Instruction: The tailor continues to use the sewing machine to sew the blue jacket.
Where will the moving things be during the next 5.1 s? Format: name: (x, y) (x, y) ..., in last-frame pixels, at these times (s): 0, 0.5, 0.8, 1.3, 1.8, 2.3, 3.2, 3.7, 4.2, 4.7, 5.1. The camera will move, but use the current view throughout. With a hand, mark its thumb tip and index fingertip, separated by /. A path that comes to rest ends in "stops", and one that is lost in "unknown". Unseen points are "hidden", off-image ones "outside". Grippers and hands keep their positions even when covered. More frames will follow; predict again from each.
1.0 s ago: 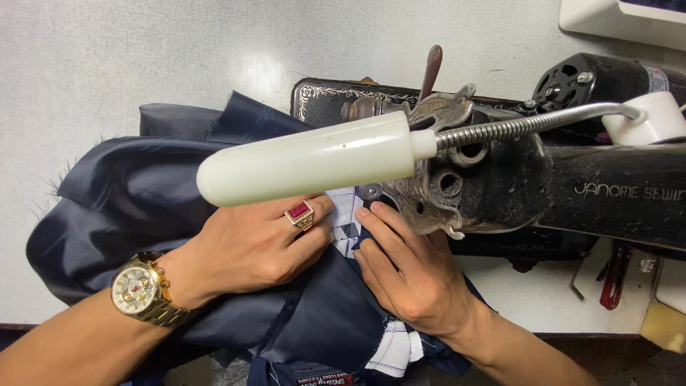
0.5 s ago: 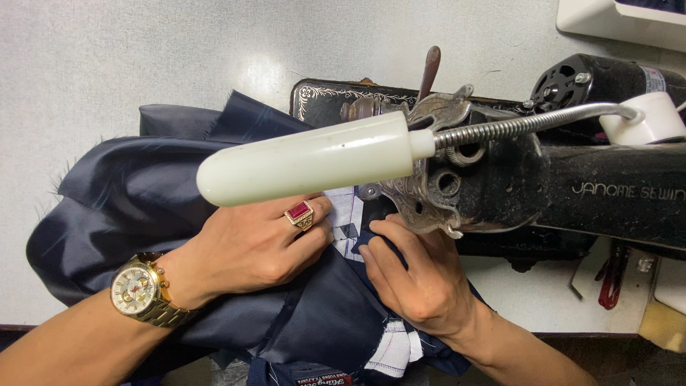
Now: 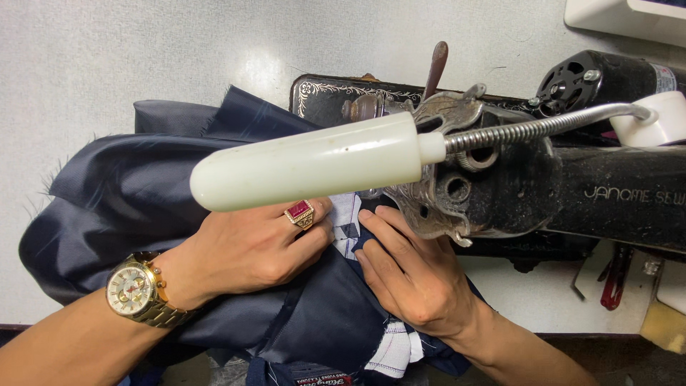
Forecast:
navy blue jacket: (257, 295) (258, 295) (262, 296) (309, 321) (327, 337) outside (274, 271) (281, 252) (286, 246) (278, 307) outside
red-handled thread snips: (616, 278) (616, 278) (616, 278) (616, 278) (640, 270) outside (317, 250) (320, 270) (323, 276) (256, 170) outside
left hand: (325, 231)/(320, 229) (326, 229)/(318, 230) (330, 230)/(324, 227) (345, 250)/(338, 241) (360, 271)/(349, 270) outside (309, 281)/(326, 244) (321, 303)/(318, 250) (342, 285)/(324, 240) (271, 196)/(275, 161) outside
right hand: (360, 255)/(369, 249) (356, 256)/(365, 249) (356, 261)/(373, 258) (379, 309)/(403, 305) (637, 317)/(645, 313) outside (368, 259)/(371, 222) (363, 257)/(370, 233) (361, 257)/(371, 236) outside (328, 347)/(337, 375)

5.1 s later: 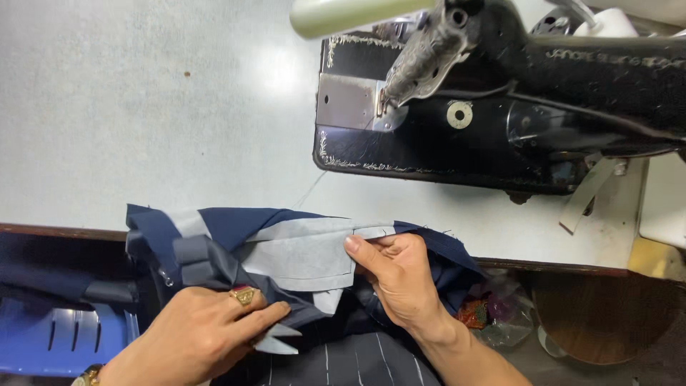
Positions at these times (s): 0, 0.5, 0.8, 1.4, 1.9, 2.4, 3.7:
navy blue jacket: (295, 263) (324, 288) (302, 296) (254, 294) (205, 302) (236, 290) (228, 293)
red-handled thread snips: (244, 292) (305, 262) (257, 272) (228, 365) (143, 348) (213, 319) (210, 327)
left hand: (260, 326)/(277, 311) (301, 285)/(319, 246) (283, 281)/(265, 236) (278, 369)/(254, 328) (203, 336)/(187, 314) (258, 311)/(251, 293) (245, 321)/(248, 295)
right hand: (350, 245)/(357, 269) (366, 272)/(391, 274) (326, 270)/(338, 255) (337, 267)/(351, 259) (262, 299)/(265, 277) (305, 283)/(314, 268) (290, 297)/(300, 280)

